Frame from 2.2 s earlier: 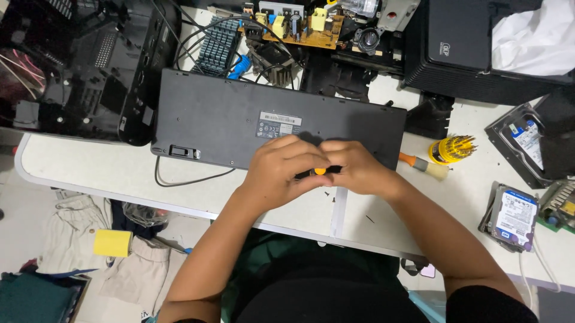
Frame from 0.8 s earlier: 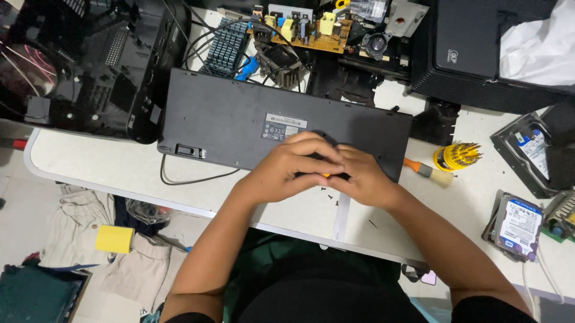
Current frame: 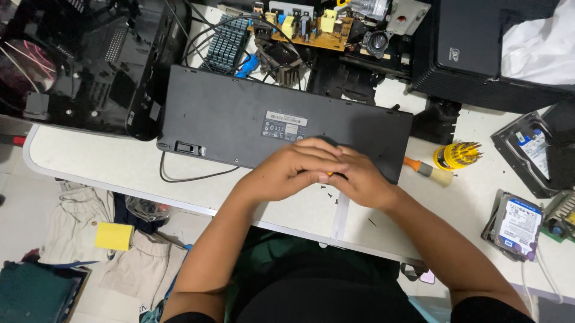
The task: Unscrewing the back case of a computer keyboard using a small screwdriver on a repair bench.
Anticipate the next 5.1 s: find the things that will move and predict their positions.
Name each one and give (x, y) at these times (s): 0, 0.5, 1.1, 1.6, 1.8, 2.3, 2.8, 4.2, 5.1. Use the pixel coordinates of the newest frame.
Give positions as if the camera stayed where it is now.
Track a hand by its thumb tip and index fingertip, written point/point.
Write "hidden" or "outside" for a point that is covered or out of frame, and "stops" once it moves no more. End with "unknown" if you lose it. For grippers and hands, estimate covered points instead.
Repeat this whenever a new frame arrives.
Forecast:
small orange and black screwdriver: (329, 174) (326, 168) (324, 172) (318, 167) (314, 166) (338, 168) (326, 173) (322, 162) (327, 159)
left hand: (330, 177)/(345, 168) (326, 167)/(343, 157) (329, 165)/(336, 170) (339, 173)/(343, 156) (333, 172)/(336, 158) (327, 167)/(344, 155) (335, 185)/(329, 166) (327, 169)/(333, 155) (317, 167)/(321, 143)
right hand: (323, 176)/(321, 168) (326, 173)/(323, 159) (323, 175)/(328, 171) (323, 171)/(322, 164) (319, 180)/(318, 163) (330, 177)/(334, 159) (320, 180)/(322, 169) (323, 173)/(322, 157) (326, 168)/(327, 150)

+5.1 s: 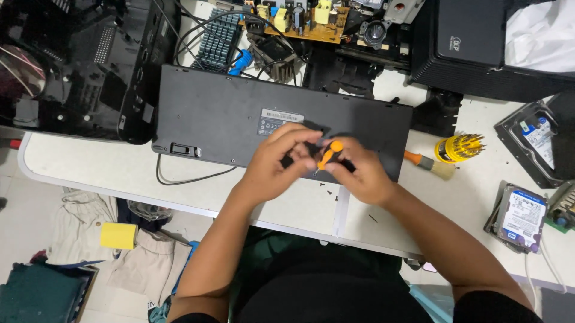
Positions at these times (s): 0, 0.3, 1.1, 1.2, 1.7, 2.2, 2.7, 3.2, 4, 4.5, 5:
small orange and black screwdriver: (328, 155) (343, 167) (320, 171) (316, 175) (316, 173) (316, 172) (318, 169) (326, 172) (354, 163) (339, 170) (320, 167)
left hand: (318, 165)/(321, 141) (305, 181)/(308, 167) (310, 179)/(311, 166) (309, 179)/(310, 166) (308, 179)/(310, 166) (310, 179)/(311, 167) stops
right hand: (328, 165)/(328, 147) (334, 173)/(341, 157) (324, 176)/(317, 158) (318, 185)/(311, 168) (315, 183)/(309, 172) (315, 176)/(314, 167) (325, 170)/(319, 166) (318, 178)/(320, 166) (354, 166)/(360, 153) (333, 175)/(339, 159) (319, 184)/(307, 171)

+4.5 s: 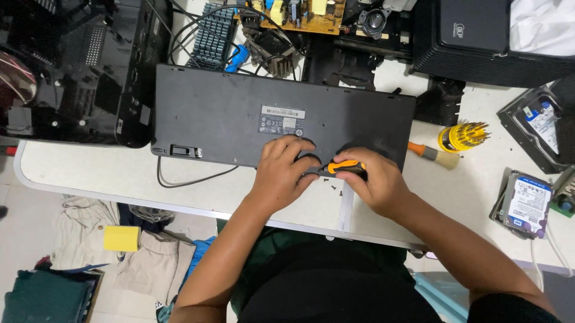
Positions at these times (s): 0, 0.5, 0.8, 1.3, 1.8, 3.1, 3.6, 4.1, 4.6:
small orange and black screwdriver: (345, 166) (325, 164) (329, 171) (339, 182) (339, 188) (330, 172) (325, 170) (323, 171) (339, 199)
left hand: (316, 175)/(316, 166) (317, 173)/(314, 167) (317, 175)/(317, 166) (320, 174)/(321, 163) (318, 174)/(320, 169) (332, 182)/(331, 159) (329, 180)/(331, 163) (323, 181)/(329, 162) (311, 174)/(319, 155)
right hand: (339, 171)/(344, 155) (326, 182)/(313, 169) (326, 181)/(328, 166) (359, 197)/(338, 196) (348, 203)/(346, 192) (337, 180)/(325, 161) (332, 177)/(318, 156) (334, 179)/(322, 166) (341, 216)/(333, 206)

